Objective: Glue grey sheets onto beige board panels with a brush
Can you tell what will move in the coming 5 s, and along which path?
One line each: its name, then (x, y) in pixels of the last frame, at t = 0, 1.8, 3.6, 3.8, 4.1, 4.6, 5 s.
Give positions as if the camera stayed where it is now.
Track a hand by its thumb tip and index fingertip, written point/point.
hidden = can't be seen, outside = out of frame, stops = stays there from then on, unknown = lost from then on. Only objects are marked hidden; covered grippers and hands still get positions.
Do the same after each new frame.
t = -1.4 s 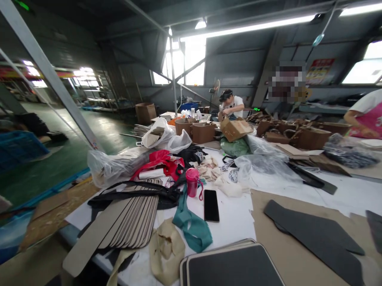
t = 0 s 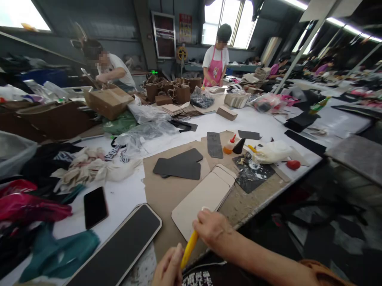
yellow-handled glue brush: (192, 241) (268, 151) (262, 160) (264, 159) (273, 154) (244, 176) (201, 200)
right hand: (197, 228)/(197, 230) (266, 149)/(265, 151) (268, 159)/(260, 161) (268, 160)/(261, 161) (273, 153)/(272, 155) (245, 177)/(241, 175) (202, 199)/(200, 198)

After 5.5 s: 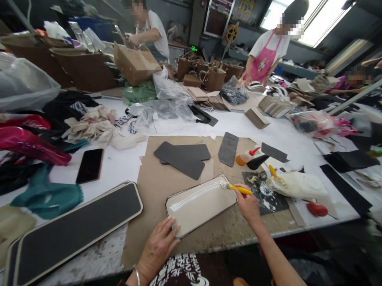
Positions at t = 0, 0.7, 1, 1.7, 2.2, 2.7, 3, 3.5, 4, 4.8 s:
yellow-handled glue brush: (236, 188) (237, 201) (226, 214) (245, 211) (236, 191) (182, 217) (204, 222) (209, 207) (243, 190) (217, 163)
left hand: (176, 238)/(180, 227) (174, 238)/(177, 232) (169, 222)/(166, 220) (170, 219)/(168, 226) (169, 220)/(168, 225) (168, 220)/(169, 223) (168, 221)/(168, 225) (171, 223)/(169, 228) (173, 222)/(170, 229) (168, 220)/(169, 225)
right hand: (235, 188)/(234, 187) (236, 202)/(236, 201) (225, 218)/(222, 210) (245, 212)/(242, 208) (236, 193)/(233, 190) (181, 220)/(177, 217) (206, 225)/(202, 221) (207, 209)/(205, 206) (242, 189)/(240, 188) (214, 163)/(211, 166)

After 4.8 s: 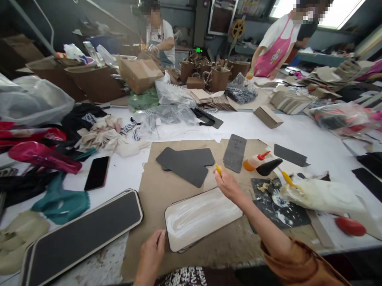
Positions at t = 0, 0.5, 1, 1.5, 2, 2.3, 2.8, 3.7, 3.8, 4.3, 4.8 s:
yellow-handled glue brush: (219, 172) (199, 162) (231, 204) (246, 240) (235, 194) (235, 195) (234, 196) (233, 195) (235, 194) (243, 206) (243, 205)
dark grey sheet: (182, 167) (179, 163) (176, 206) (191, 228) (203, 214) (204, 214) (205, 214) (200, 217) stops
left hand: (166, 233)/(167, 239) (160, 225)/(159, 226) (150, 202)/(147, 198) (153, 231)/(151, 227) (172, 240)/(173, 248) (172, 240)/(174, 250) (171, 240)/(172, 250) (174, 233)/(168, 239) (173, 234)/(167, 240) (173, 235)/(165, 240) (172, 234)/(165, 242)
right hand: (215, 172)/(213, 175) (201, 167)/(200, 165) (214, 209)/(219, 207) (236, 240)/(239, 243) (233, 197)/(234, 199) (233, 198)/(234, 201) (231, 198)/(233, 200) (230, 199)/(231, 198) (233, 199)/(234, 199) (238, 210)/(241, 212) (238, 210)/(240, 214)

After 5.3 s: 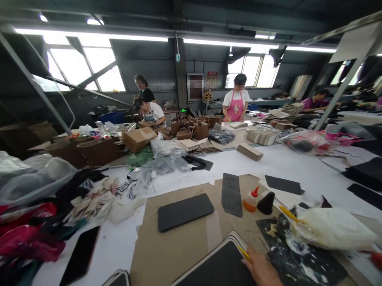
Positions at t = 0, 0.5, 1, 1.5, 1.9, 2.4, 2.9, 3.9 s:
yellow-handled glue brush: (244, 253) (247, 249) (247, 252) (248, 251) (247, 254) (248, 253) (208, 262) (189, 267)
dark grey sheet: (215, 270) outside outside outside outside outside outside hidden
beige board panel: (215, 270) outside outside outside outside outside outside hidden
left hand: (179, 238)/(176, 242) outside outside outside outside outside outside unknown
right hand: (249, 259)/(245, 256) (247, 262)/(248, 261) (242, 262)/(247, 265) (242, 263)/(250, 270) (243, 265)/(249, 270) (242, 264)/(250, 271) (192, 266)/(201, 267) (188, 244)/(188, 257)

